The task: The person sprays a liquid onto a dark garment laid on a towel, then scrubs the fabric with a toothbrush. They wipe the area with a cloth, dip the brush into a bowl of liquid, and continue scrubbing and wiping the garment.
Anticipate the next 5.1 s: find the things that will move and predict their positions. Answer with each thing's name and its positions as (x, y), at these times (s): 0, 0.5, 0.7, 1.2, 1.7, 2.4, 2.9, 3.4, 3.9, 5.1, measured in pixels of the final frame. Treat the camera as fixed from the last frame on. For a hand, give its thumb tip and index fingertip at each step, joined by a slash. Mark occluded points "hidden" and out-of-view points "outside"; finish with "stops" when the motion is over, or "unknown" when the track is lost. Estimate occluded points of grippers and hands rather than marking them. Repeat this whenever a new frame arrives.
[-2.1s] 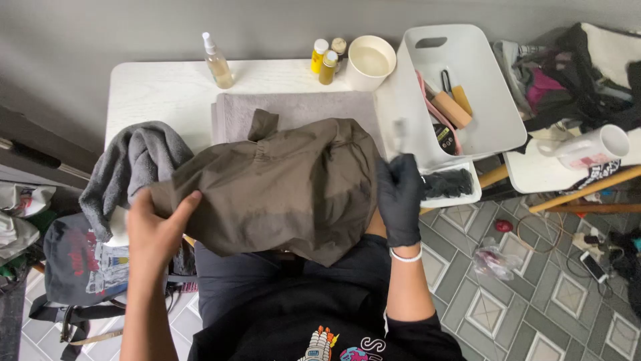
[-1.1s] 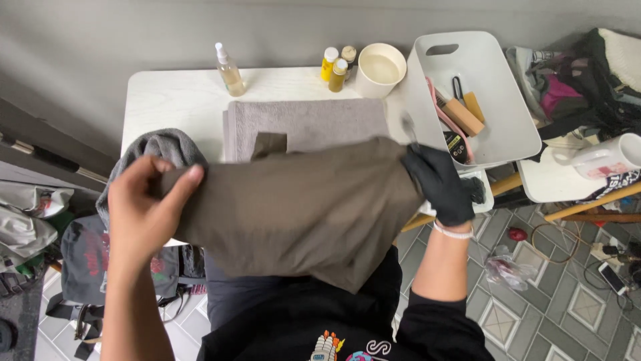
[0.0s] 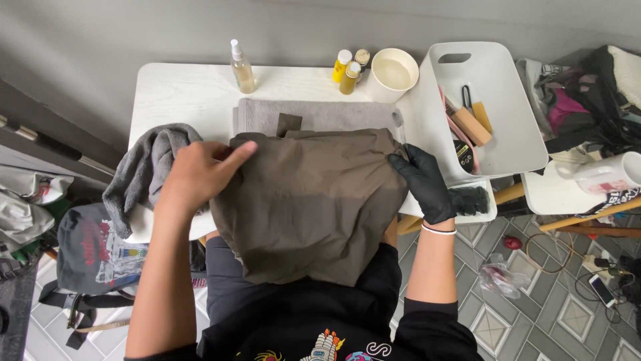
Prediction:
dark brown garment: (309, 204) (313, 202) (313, 224) (314, 251) (311, 199) (316, 223) (370, 311) (328, 237) (313, 195) (312, 184)
clear toothbrush: (402, 134) (412, 137) (435, 193) (458, 220) (390, 115) (428, 200) (556, 341) (446, 202) (376, 113) (355, 116)
left hand: (253, 147)/(233, 165) (240, 143)/(247, 149) (236, 213)/(226, 184) (206, 235)/(225, 244) (240, 121)/(240, 145) (247, 237)/(251, 211) outside (255, 208)/(251, 188) (258, 113)/(239, 121) (299, 189)/(245, 120)
right hand: (386, 151)/(386, 151) (401, 161)/(398, 148) (417, 218)/(412, 201) (425, 245)/(425, 224) (382, 132)/(381, 133) (416, 224)/(414, 212) (434, 257)/(430, 240) (420, 209)/(418, 192) (377, 128)/(378, 125) (357, 135)/(355, 116)

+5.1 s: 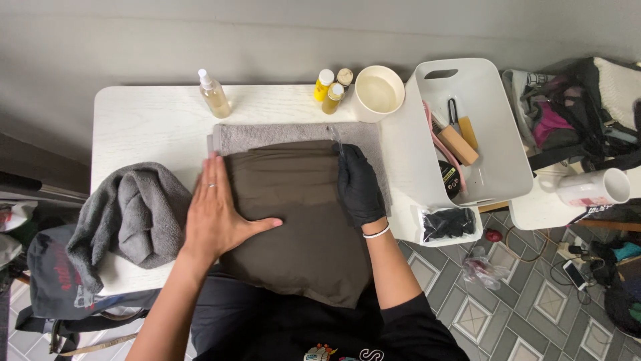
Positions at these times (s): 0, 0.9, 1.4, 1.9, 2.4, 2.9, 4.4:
clear toothbrush: (338, 141) (336, 138) (361, 136) (386, 135) (391, 134) (397, 143) (406, 143)
clear spray bottle: (213, 97) (213, 97) (213, 97) (213, 97) (254, 142) (285, 179) (268, 176)
left hand: (281, 228)/(219, 156) (286, 258)/(288, 214) (267, 213)/(260, 204) (241, 101)/(189, 82) (261, 144)/(244, 90) (297, 178)/(293, 130) (272, 166)/(280, 141)
right hand: (341, 161)/(338, 141) (342, 159)/(337, 144) (348, 160)/(342, 146) (372, 149)/(361, 140) (375, 150)/(363, 143) (381, 152)/(368, 146) (382, 151)/(370, 149)

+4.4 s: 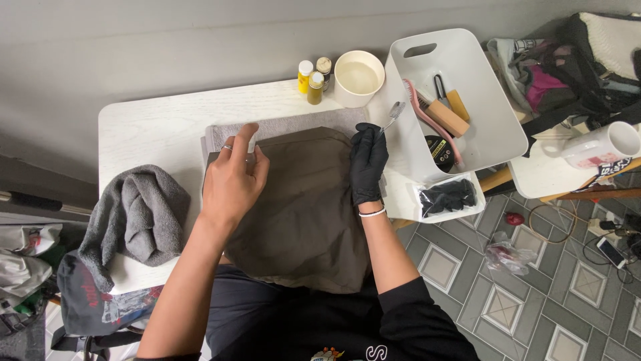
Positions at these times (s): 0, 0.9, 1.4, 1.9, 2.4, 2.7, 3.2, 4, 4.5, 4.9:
clear toothbrush: (390, 120) (385, 119) (383, 118) (383, 118) (383, 118) (382, 118) (381, 118) (378, 116) stops
clear spray bottle: (250, 160) (223, 169) (191, 188) (175, 200) (177, 200) (202, 203) (256, 166) (261, 76) (280, 77) (282, 84)
left hand: (253, 151)/(256, 124) (228, 161)/(229, 137) (197, 175)/(195, 157) (182, 186)/(177, 166) (183, 188)/(178, 168) (209, 191)/(210, 171) (261, 164)/(270, 142) (268, 87)/(255, 37) (289, 95)/(284, 46) (246, 123)/(223, 94)

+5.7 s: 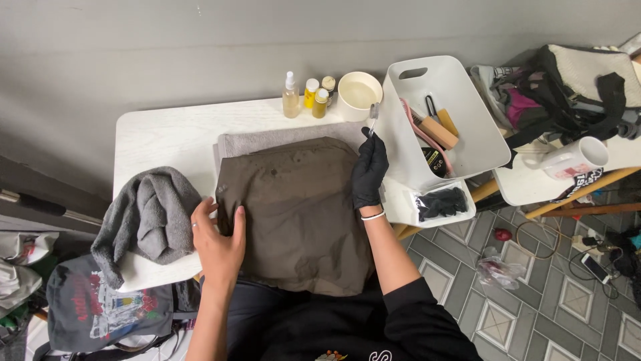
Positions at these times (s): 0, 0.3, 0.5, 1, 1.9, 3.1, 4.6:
clear toothbrush: (372, 123) (372, 106) (359, 97) (370, 87) (239, 175) (236, 172) (242, 187)
left hand: (240, 208)/(212, 202) (234, 207)/(214, 198) (235, 207)/(223, 210) (221, 205)/(217, 203) (243, 203)/(204, 194) (207, 194)/(200, 176) (210, 191)/(192, 173)
right hand: (369, 142)/(368, 129) (376, 122)/(377, 111) (366, 103)/(366, 99) (382, 96)/(379, 100) (251, 172)/(244, 172) (254, 171)/(247, 169) (254, 183)/(248, 184)

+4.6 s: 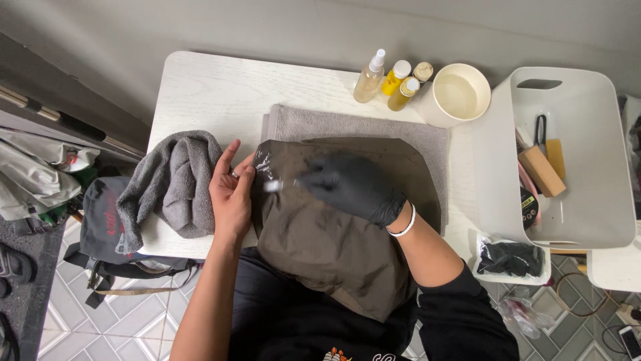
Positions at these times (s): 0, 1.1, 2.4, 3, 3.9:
clear toothbrush: (288, 185) (301, 147) (301, 144) (284, 168) (303, 133)
left hand: (251, 169)/(236, 142) (251, 170)/(234, 142) (249, 170)/(233, 143) (249, 171)/(236, 142) (141, 212)/(134, 214)
right hand: (303, 185)/(295, 182) (320, 158)/(317, 157) (316, 156)/(319, 155) (301, 171)/(291, 165) (319, 142)/(312, 128)

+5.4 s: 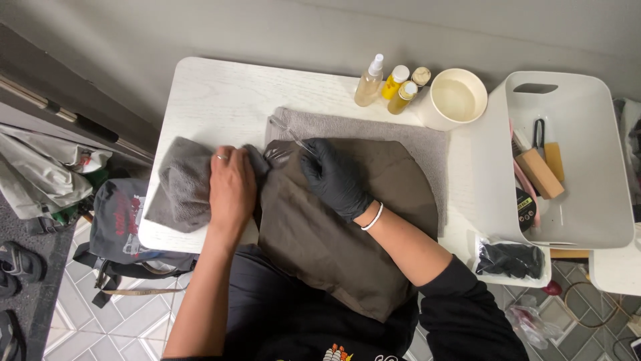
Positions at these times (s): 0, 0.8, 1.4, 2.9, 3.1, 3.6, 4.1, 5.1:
dark brown garment: (346, 226) (346, 225) (344, 223) (344, 222) (343, 225) (349, 226) (351, 230) (332, 227)
clear toothbrush: (294, 136) (314, 115) (334, 103) (326, 108) (326, 109) (295, 130) (317, 112) (398, 103)
dark gray wiping cloth: (192, 183) (205, 177) (193, 174) (196, 182) (188, 185) (207, 192) (213, 186) (204, 180)
left hand: (244, 159)/(246, 156) (294, 146)/(281, 150) (266, 125)/(258, 120) (272, 200)/(269, 181) (251, 191)/(243, 181) (291, 182)/(273, 165) (297, 204)/(275, 169) (197, 177)/(185, 163)
right hand: (305, 157)/(307, 144) (319, 146)/(326, 129) (342, 129)/(334, 123) (335, 129)/(331, 126) (333, 131)/(331, 127) (300, 154)/(286, 150) (291, 121)/(303, 161) (393, 116)/(376, 120)

